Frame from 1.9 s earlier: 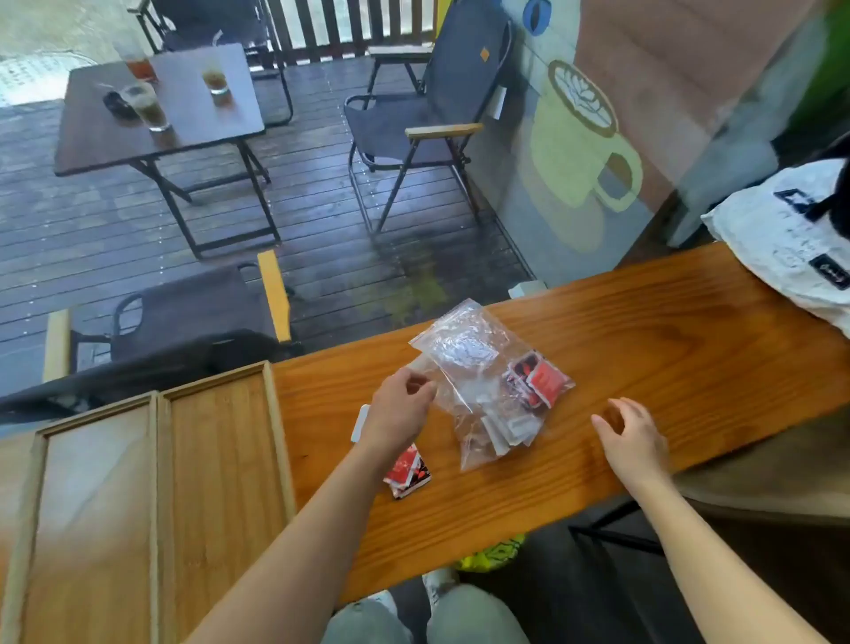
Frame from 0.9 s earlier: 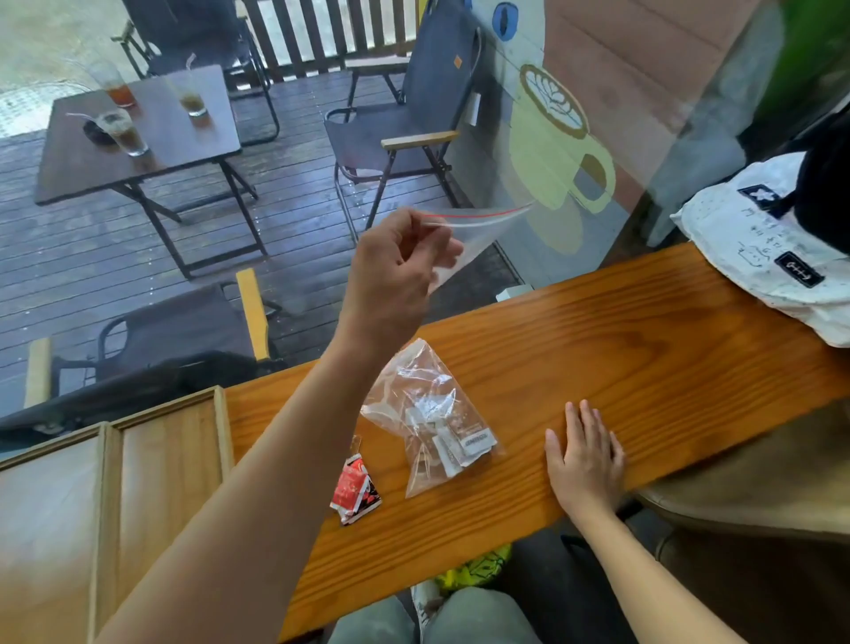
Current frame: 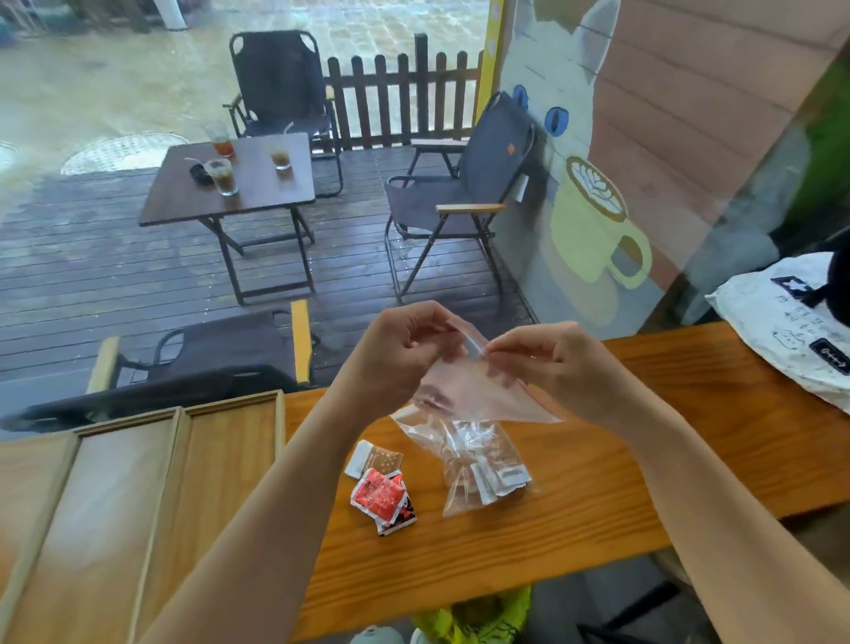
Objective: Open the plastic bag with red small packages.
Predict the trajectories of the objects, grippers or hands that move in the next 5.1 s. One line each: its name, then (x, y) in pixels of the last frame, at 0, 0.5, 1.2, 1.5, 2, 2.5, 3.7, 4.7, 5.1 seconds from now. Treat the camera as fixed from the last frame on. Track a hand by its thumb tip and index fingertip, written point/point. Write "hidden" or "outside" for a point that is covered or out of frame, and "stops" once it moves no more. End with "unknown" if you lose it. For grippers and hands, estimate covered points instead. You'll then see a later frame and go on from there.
clear zip bag (for red packets): (478, 389) (460, 445) (419, 476) (409, 492) (420, 480) (419, 461) (416, 417) (301, 480) (158, 575)
batch of red sauce packets: (436, 401) (444, 480) (410, 499) (394, 507) (394, 488) (409, 487) (410, 478) (274, 523) (172, 627)
left hand: (453, 337)/(473, 335) (454, 379)/(444, 407) (429, 405)/(419, 420) (417, 411)/(406, 430) (419, 415)/(416, 430) (395, 426)/(387, 448) (406, 400)/(410, 459) (268, 461)/(265, 470) (137, 523)/(128, 539)
right hand: (489, 360)/(471, 357) (435, 402)/(435, 409) (385, 444)/(396, 446) (407, 430)/(404, 457) (416, 422)/(426, 446) (439, 407)/(456, 426) (446, 408)/(461, 427) (353, 429)/(365, 438) (223, 478)/(236, 487)

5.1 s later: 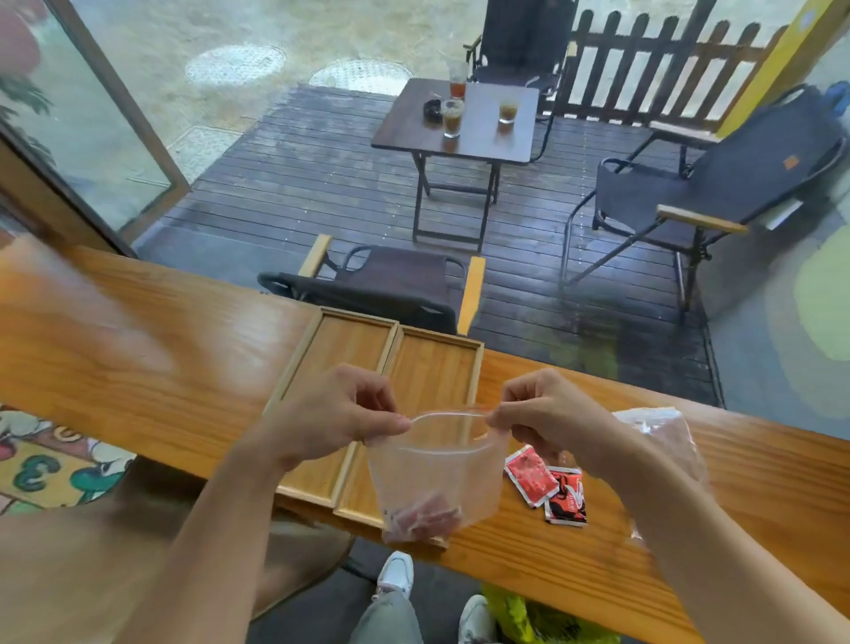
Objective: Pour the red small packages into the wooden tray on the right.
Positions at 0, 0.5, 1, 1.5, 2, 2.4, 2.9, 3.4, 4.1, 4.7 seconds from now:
clear zip bag (for red packets): (436, 475) (417, 443) (419, 442) (415, 413) (419, 403) (417, 391) (415, 386) (415, 374) (571, 403) (550, 385)
clear zip bag (for white packets): (667, 451) (667, 451) (667, 451) (667, 451) (667, 451) (667, 451) (667, 451) (667, 451) (667, 451) (661, 474)
batch of red sauce packets: (422, 518) (433, 512) (435, 517) (429, 481) (425, 454) (433, 388) (430, 379) (421, 388) stops
left hand: (416, 421)/(406, 430) (368, 354)/(376, 374) (394, 478)/(393, 476) (394, 471)/(370, 442) (384, 439)/(380, 434) (381, 416)/(376, 418) (381, 366)/(380, 361) (382, 333)/(389, 352) (523, 404)/(525, 392) (504, 478)/(506, 449)
right hand: (478, 414)/(501, 431) (447, 368)/(454, 385) (465, 474)/(469, 481) (457, 480)/(457, 488) (453, 463)/(457, 474) (455, 425)/(461, 445) (468, 382)/(476, 411) (485, 348)/(497, 386) (623, 456)/(611, 474) (713, 477)/(717, 482)

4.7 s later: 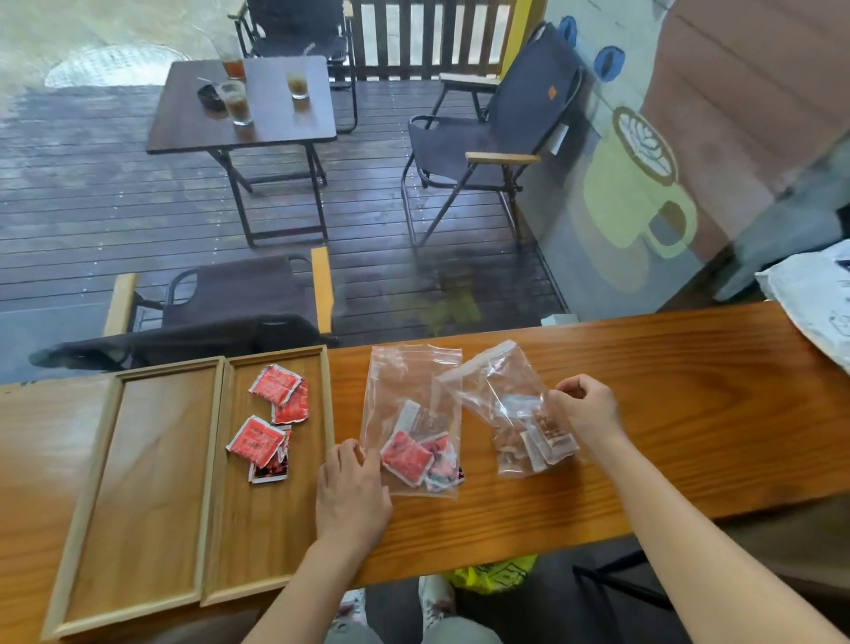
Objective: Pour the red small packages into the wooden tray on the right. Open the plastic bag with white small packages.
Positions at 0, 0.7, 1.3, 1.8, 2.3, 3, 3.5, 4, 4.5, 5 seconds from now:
clear zip bag (for white packets): (511, 405) (506, 405) (484, 376) (434, 411) (393, 446) (392, 434) (383, 434) (387, 439) (378, 444) (351, 422)
batch of white and brown packets: (535, 436) (526, 437) (527, 405) (464, 426) (396, 481) (401, 462) (405, 459) (397, 461) (394, 459) (346, 438)
left hand: (382, 472)/(378, 442) (383, 468)/(379, 436) (448, 350)/(453, 349) (414, 414)/(427, 415) (407, 396)/(406, 421) (402, 401)/(405, 404) (404, 407)/(388, 429) (367, 412)/(368, 427) (360, 409)/(361, 438) (272, 399)/(269, 433)
right hand: (547, 390)/(551, 393) (537, 370)/(529, 383) (527, 320)/(526, 332) (443, 351)/(444, 363) (395, 398)/(406, 406) (381, 426)/(396, 427) (374, 437)/(378, 442) (394, 406)/(410, 426) (366, 416)/(388, 426) (393, 393)/(408, 406)

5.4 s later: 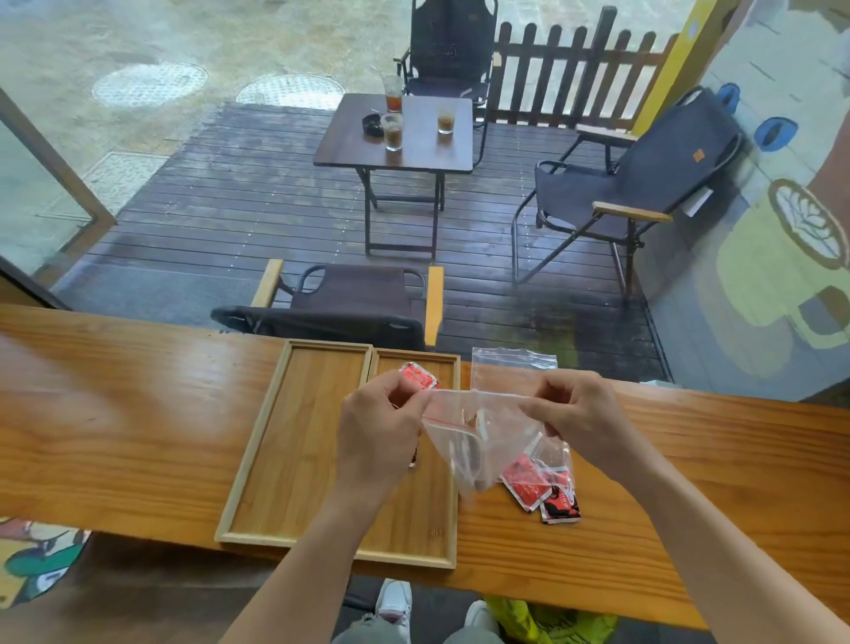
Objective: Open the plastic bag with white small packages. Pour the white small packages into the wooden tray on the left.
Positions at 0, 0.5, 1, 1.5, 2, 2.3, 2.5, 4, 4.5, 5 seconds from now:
clear zip bag (for white packets): (478, 433) (438, 389) (389, 390) (342, 424) (316, 452) (327, 452) (326, 451) (304, 435) (290, 417) (292, 427)
batch of white and brown packets: (471, 451) (446, 442) (379, 442) (344, 488) (340, 503) (343, 500) (341, 499) (318, 420) (307, 393) (304, 393)
left hand: (435, 384)/(434, 399) (427, 471)/(405, 440) (352, 409)/(353, 407) (269, 404)/(276, 405) (263, 406)/(270, 407) (273, 434)/(247, 433) (297, 499)/(278, 494) (264, 451)/(264, 459) (245, 420)/(249, 435) (241, 415)/(240, 434)
right hand: (514, 399)/(535, 420) (464, 359)/(475, 399) (440, 349)/(430, 371) (368, 441)/(362, 447) (346, 452)/(344, 462) (355, 486)/(359, 485) (351, 495)/(355, 500) (334, 437)/(333, 465) (340, 414)/(336, 434) (341, 415)/(346, 446)

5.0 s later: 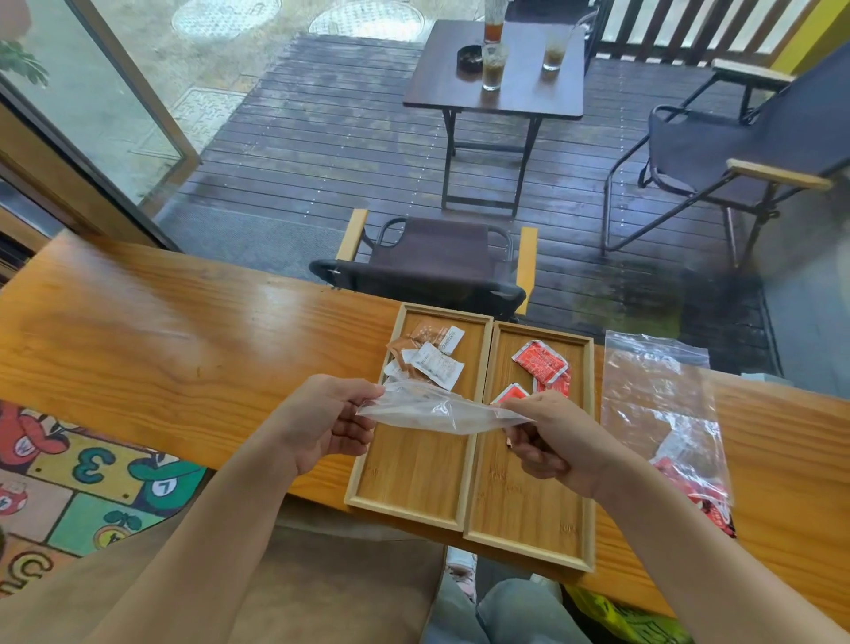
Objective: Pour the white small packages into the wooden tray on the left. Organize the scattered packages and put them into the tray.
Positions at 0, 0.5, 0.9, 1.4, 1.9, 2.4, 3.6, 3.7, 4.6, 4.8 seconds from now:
clear zip bag (for red packets): (661, 412) (661, 412) (661, 412) (661, 412) (751, 414) (803, 450) (797, 444) stops
clear zip bag (for white packets): (438, 409) (507, 399) (662, 405) (656, 409) (747, 404) (789, 438) stops
small pile of red and black packets: (697, 495) (697, 495) (697, 495) (697, 495) (697, 495) (697, 495) (691, 505) (688, 507) (708, 518) (708, 522)
brown packet with white end: (681, 446) (681, 446) (681, 446) (681, 446) (681, 446) (681, 446) (685, 454) (687, 454) (753, 467) (747, 484)
left hand: (386, 391)/(386, 410) (477, 374)/(472, 398) (634, 390)/(626, 387) (640, 421)/(619, 388) (733, 417)/(723, 403) (779, 421)/(741, 421) (675, 504)/(656, 467) (674, 512)/(637, 463) (698, 514)/(662, 489) (697, 513)/(676, 491)
right hand: (492, 403)/(507, 440) (591, 408)/(587, 441) (768, 481)/(769, 497) (820, 532)/(839, 515) (823, 539)/(842, 508) (826, 543)/(843, 510) (680, 459)/(686, 433) (680, 460)/(689, 440) (739, 480)/(739, 479) (727, 493)/(724, 480)

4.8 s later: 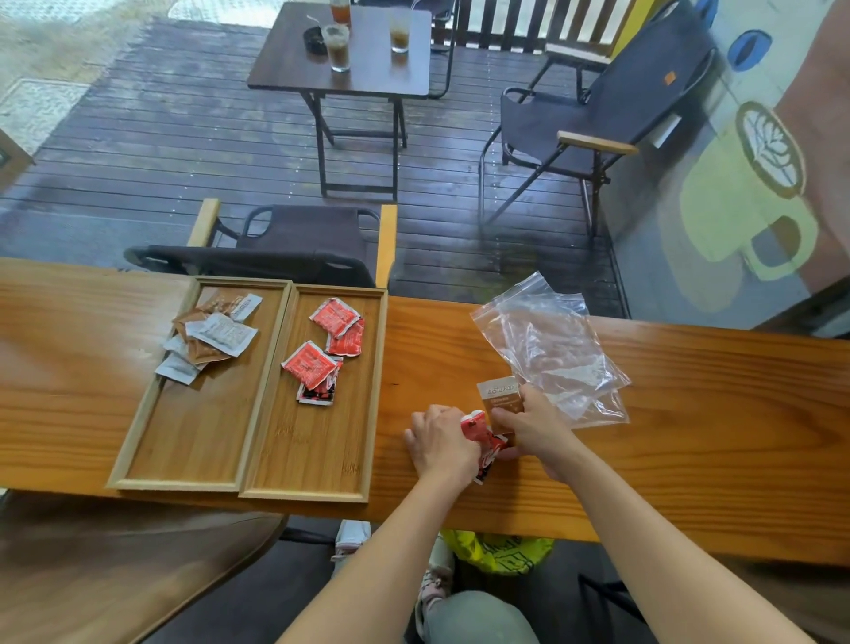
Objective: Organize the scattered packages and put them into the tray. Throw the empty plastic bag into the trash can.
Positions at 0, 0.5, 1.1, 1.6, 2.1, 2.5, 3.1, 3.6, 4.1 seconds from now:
clear zip bag (for red packets): (558, 359) (558, 359) (558, 359) (558, 359) (558, 359) (558, 359) (550, 366) (544, 369) (576, 381)
clear zip bag (for white packets): (547, 348) (547, 348) (547, 348) (547, 348) (547, 348) (547, 348) (541, 355) (535, 359) (573, 363)
small pile of red and black packets: (482, 438) (413, 400) (309, 407) stops
brown packet with white end: (501, 396) (458, 359) (340, 336) (243, 337) (211, 373) (218, 376) stops
left hand: (475, 432)/(463, 418) (424, 392)/(416, 375) (315, 400)/(305, 382) (313, 401)/(301, 370) (311, 402)/(300, 365) (337, 392)/(327, 359) (483, 414)/(462, 364) (482, 416)/(452, 387) (481, 421)/(461, 367)
right hand: (492, 408)/(489, 398) (449, 364)/(449, 352) (339, 349)/(348, 342) (252, 332)/(253, 336) (216, 358)/(226, 351) (315, 331)/(318, 329) (589, 355)/(595, 347) (567, 370)/(587, 367) (608, 388)/(629, 373)

